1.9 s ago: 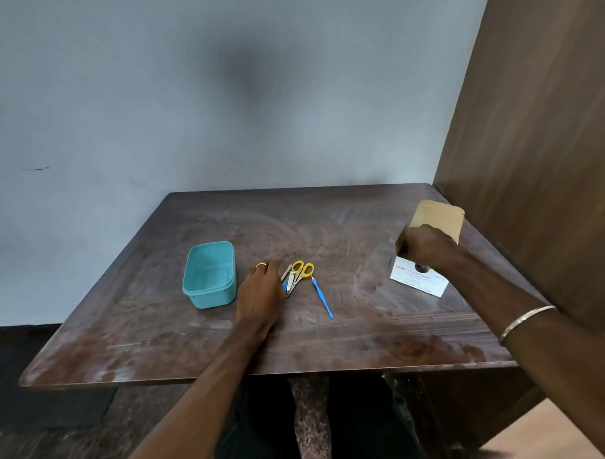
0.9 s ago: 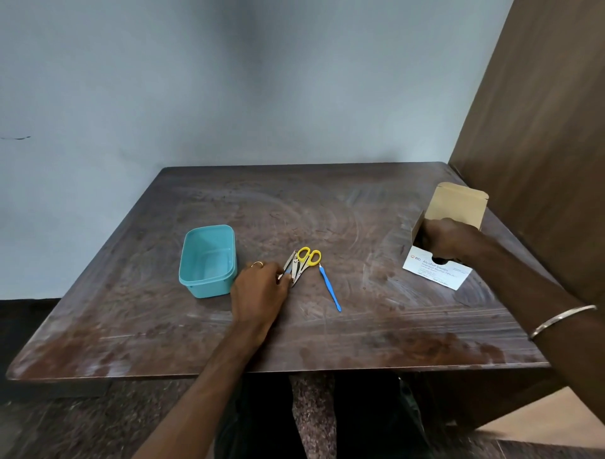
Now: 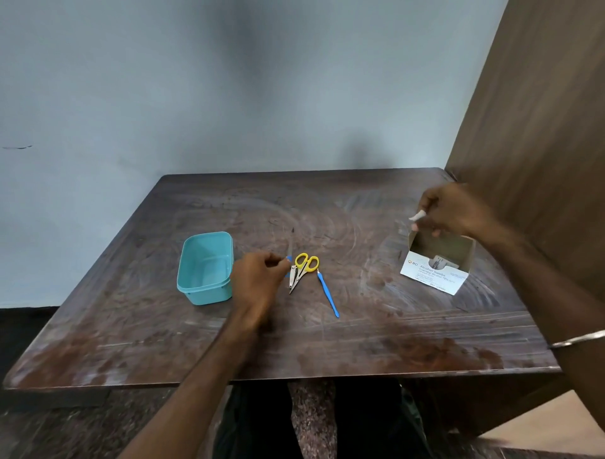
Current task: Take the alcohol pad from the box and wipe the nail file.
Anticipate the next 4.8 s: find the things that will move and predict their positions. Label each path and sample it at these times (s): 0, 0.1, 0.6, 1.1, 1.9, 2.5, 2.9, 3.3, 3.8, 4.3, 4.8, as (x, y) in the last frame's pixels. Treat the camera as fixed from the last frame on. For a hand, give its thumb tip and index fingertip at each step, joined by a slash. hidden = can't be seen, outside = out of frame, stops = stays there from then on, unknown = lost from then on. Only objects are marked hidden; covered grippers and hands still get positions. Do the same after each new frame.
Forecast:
white alcohol pad: (418, 216) (405, 204) (324, 226) (311, 219) (310, 222) stops
blue-handled nail file: (290, 250) (292, 243) (297, 223) (298, 217) (303, 221) (299, 219) stops
left hand: (285, 258)/(288, 266) (291, 253)/(294, 260) (300, 228)/(301, 228) (298, 211)/(305, 217) (296, 211)/(299, 216) (295, 210)/(297, 215) (294, 210)/(297, 215) (294, 209)/(295, 213) (296, 211)/(296, 212) (297, 211)/(296, 206) (294, 211)/(294, 207)
right hand: (412, 229)/(422, 220) (395, 218)/(413, 209) (322, 225)/(322, 223) (306, 223)/(311, 220) (304, 225)/(305, 221) (304, 227)/(304, 219) (301, 225)/(304, 217) (306, 225)/(304, 215) (304, 225)/(309, 219) stops

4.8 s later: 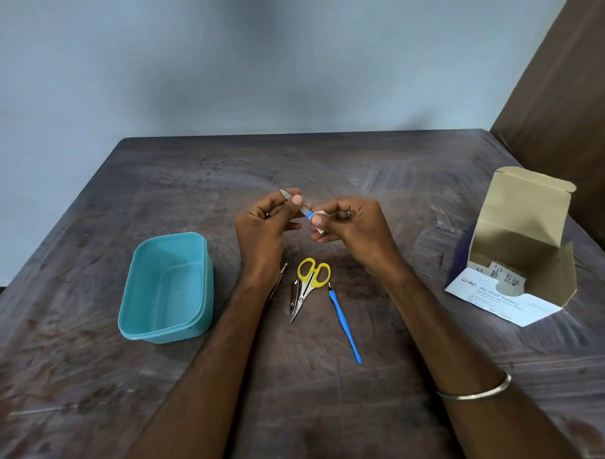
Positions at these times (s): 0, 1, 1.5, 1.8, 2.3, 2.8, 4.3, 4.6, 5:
white alcohol pad: (319, 221) (322, 222) (333, 199) (327, 199) (325, 211) (326, 214) (348, 187) (322, 204) (317, 219)
blue-handled nail file: (301, 207) (299, 205) (302, 213) (313, 213) hidden hidden (309, 208) (309, 204) (301, 202)
left hand: (296, 200)/(297, 193) (292, 197)/(291, 191) (305, 202)/(309, 196) (315, 208)/(317, 202) (319, 214)/(323, 205) (318, 216)/(323, 211) (309, 208)/(305, 202) (308, 206)/(306, 206) (302, 203)/(300, 204)
right hand: (313, 218)/(312, 214) (318, 220)/(311, 210) (335, 202)/(334, 195) (333, 200)/(331, 194) (329, 208)/(325, 205) (328, 212)/(324, 212) (352, 186)/(351, 181) (327, 205)/(326, 196) (319, 216)/(319, 211)

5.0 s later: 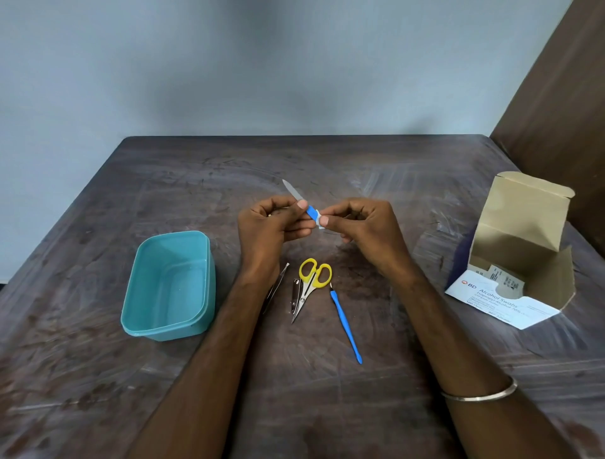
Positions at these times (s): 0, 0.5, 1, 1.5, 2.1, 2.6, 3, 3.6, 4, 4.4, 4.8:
white alcohol pad: (320, 221) (316, 216) (323, 221) (314, 218) (316, 218) (328, 201) (326, 201) (334, 205) (338, 205) (322, 215) (325, 211)
blue-handled nail file: (303, 203) (304, 204) (309, 205) (306, 206) (293, 201) (303, 207) (321, 220) (326, 219) (327, 215) (318, 215) (320, 215)
left hand: (304, 203)/(303, 205) (307, 205)/(303, 208) (306, 204)/(303, 190) (306, 203)/(300, 198) (296, 200)/(286, 198) (305, 203)/(300, 187) (322, 215)/(325, 200) (324, 222)/(328, 202) (330, 231)/(330, 208) (320, 222)/(314, 199) (320, 219)/(314, 182)
right hand: (321, 217)/(322, 212) (319, 220)/(319, 211) (326, 217)/(322, 214) (319, 217)/(316, 209) (320, 219)/(319, 210) (333, 202)/(333, 195) (331, 201)/(331, 195) (336, 203)/(336, 199) (340, 204)/(341, 200) (326, 211)/(326, 207) (328, 207)/(329, 205)

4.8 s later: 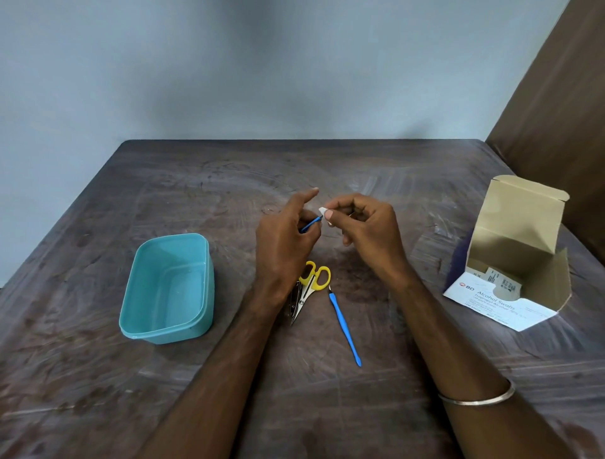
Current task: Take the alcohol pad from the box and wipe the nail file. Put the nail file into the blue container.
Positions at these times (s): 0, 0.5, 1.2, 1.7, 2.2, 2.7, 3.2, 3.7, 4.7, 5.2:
white alcohol pad: (324, 214) (338, 203) (323, 208) (317, 214) (319, 221) (319, 220) (322, 226) (322, 227) (325, 221) (329, 221)
blue-handled nail file: (320, 218) (321, 215) (308, 204) (307, 205) (311, 208) (291, 196) (179, 260) hidden hidden hidden
left hand: (320, 222)/(313, 185) (320, 219)/(313, 186) (308, 206)/(307, 207) (312, 212)/(307, 209) (314, 213)/(309, 209) (291, 200)/(287, 193) (179, 264)/(173, 240) (183, 281)/(207, 264) (218, 232)/(209, 226) (354, 287)/(317, 305)
right hand: (328, 210)/(328, 208) (340, 200)/(341, 198) (328, 208)/(327, 202) (319, 219)/(317, 213) (319, 225)/(318, 225) (319, 221)/(322, 223) (321, 231)/(318, 217) (322, 231)/(319, 216) (326, 229)/(320, 211) (331, 222)/(322, 213)

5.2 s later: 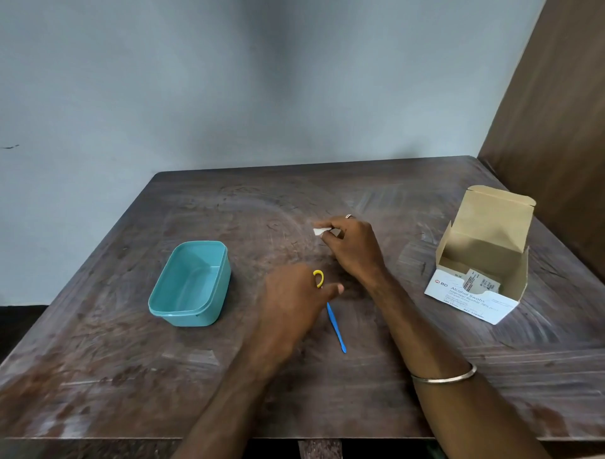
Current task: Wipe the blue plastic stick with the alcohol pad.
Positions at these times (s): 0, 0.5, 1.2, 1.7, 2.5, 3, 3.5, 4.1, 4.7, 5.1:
white alcohol pad: (321, 231) (324, 226) (322, 213) (319, 217) (314, 229) (314, 234) (316, 232) (311, 232) (315, 225) (335, 209)
blue plastic stick: (335, 324) (321, 300) (299, 232) (294, 235) (308, 228) (309, 232) (312, 232) (307, 230) (307, 226) (293, 220)
left hand: (339, 284)/(305, 298) (328, 291)/(317, 299) (315, 222)/(313, 230) (310, 227)/(311, 225) (305, 229)/(303, 229) (305, 231)/(302, 232) (306, 230)/(305, 231) (300, 228)/(298, 227) (302, 227)/(301, 224) (294, 219)/(295, 218)
right hand: (323, 232)/(315, 224) (324, 226)/(320, 221) (327, 216)/(325, 211) (326, 213)/(319, 215) (318, 227)/(318, 222) (316, 231)/(316, 238) (318, 232)/(317, 238) (314, 228)/(313, 231) (318, 220)/(315, 225) (338, 213)/(337, 204)

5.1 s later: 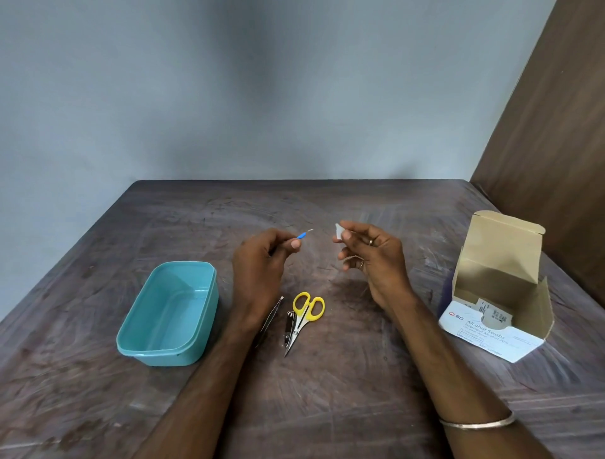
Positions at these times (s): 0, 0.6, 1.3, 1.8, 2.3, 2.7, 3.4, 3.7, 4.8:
white alcohol pad: (339, 231) (326, 240) (330, 239) (323, 244) (320, 247) (316, 251) (310, 257) (309, 256) (315, 240)
blue plastic stick: (294, 241) (294, 251) (298, 248) (297, 248) (298, 255) (305, 260) (298, 265) (298, 265) (308, 269)
left hand: (295, 240)/(297, 239) (293, 236)/(299, 243) (298, 240)/(303, 242) (297, 239)/(302, 241) (298, 239)/(305, 242) (305, 241)/(306, 241) (299, 251)/(296, 253) (298, 251)/(296, 252) (310, 255)/(314, 254)
right hand: (343, 235)/(342, 225) (330, 245)/(328, 235) (329, 249)/(329, 234) (328, 244)/(325, 236) (320, 259)/(317, 238) (319, 261)/(313, 241) (313, 262)/(308, 244) (317, 256)/(309, 243) (319, 239)/(319, 238)

